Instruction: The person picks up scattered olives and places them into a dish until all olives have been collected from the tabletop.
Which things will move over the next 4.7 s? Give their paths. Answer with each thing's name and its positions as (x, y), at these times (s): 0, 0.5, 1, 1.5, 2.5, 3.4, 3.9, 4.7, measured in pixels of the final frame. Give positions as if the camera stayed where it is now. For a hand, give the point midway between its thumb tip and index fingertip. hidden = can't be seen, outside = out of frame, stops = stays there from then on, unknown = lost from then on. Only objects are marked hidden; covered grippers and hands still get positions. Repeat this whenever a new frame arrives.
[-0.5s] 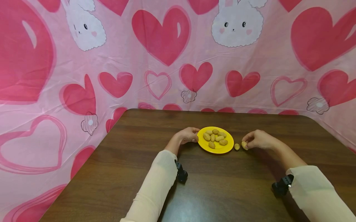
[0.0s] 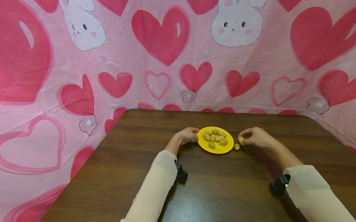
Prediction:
yellow-green olive: (241, 141) (237, 138) (231, 138) (224, 141) (220, 144) stops
right hand: (242, 141) (237, 139) (232, 138) (225, 140) (220, 144) (218, 145) (219, 145) (221, 141)

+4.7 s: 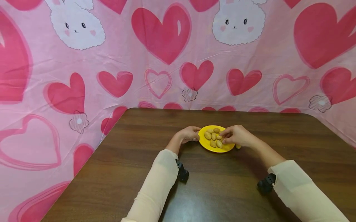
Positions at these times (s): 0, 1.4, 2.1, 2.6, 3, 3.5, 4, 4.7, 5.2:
yellow-green olive: (238, 146) (238, 146) (238, 146) (238, 146) (237, 145) (237, 143) (235, 139) (231, 135) (225, 131)
right hand: (223, 140) (240, 130) (238, 141) (237, 146) (237, 148) (236, 144) (235, 140) (231, 136) (225, 131)

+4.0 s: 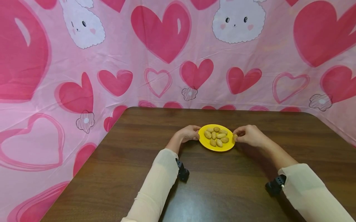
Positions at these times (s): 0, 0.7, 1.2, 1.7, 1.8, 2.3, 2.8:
yellow-green olive: (235, 138) (231, 134) (225, 130) (220, 129) (220, 129) stops
right hand: (235, 139) (231, 135) (225, 130) (220, 129) stops

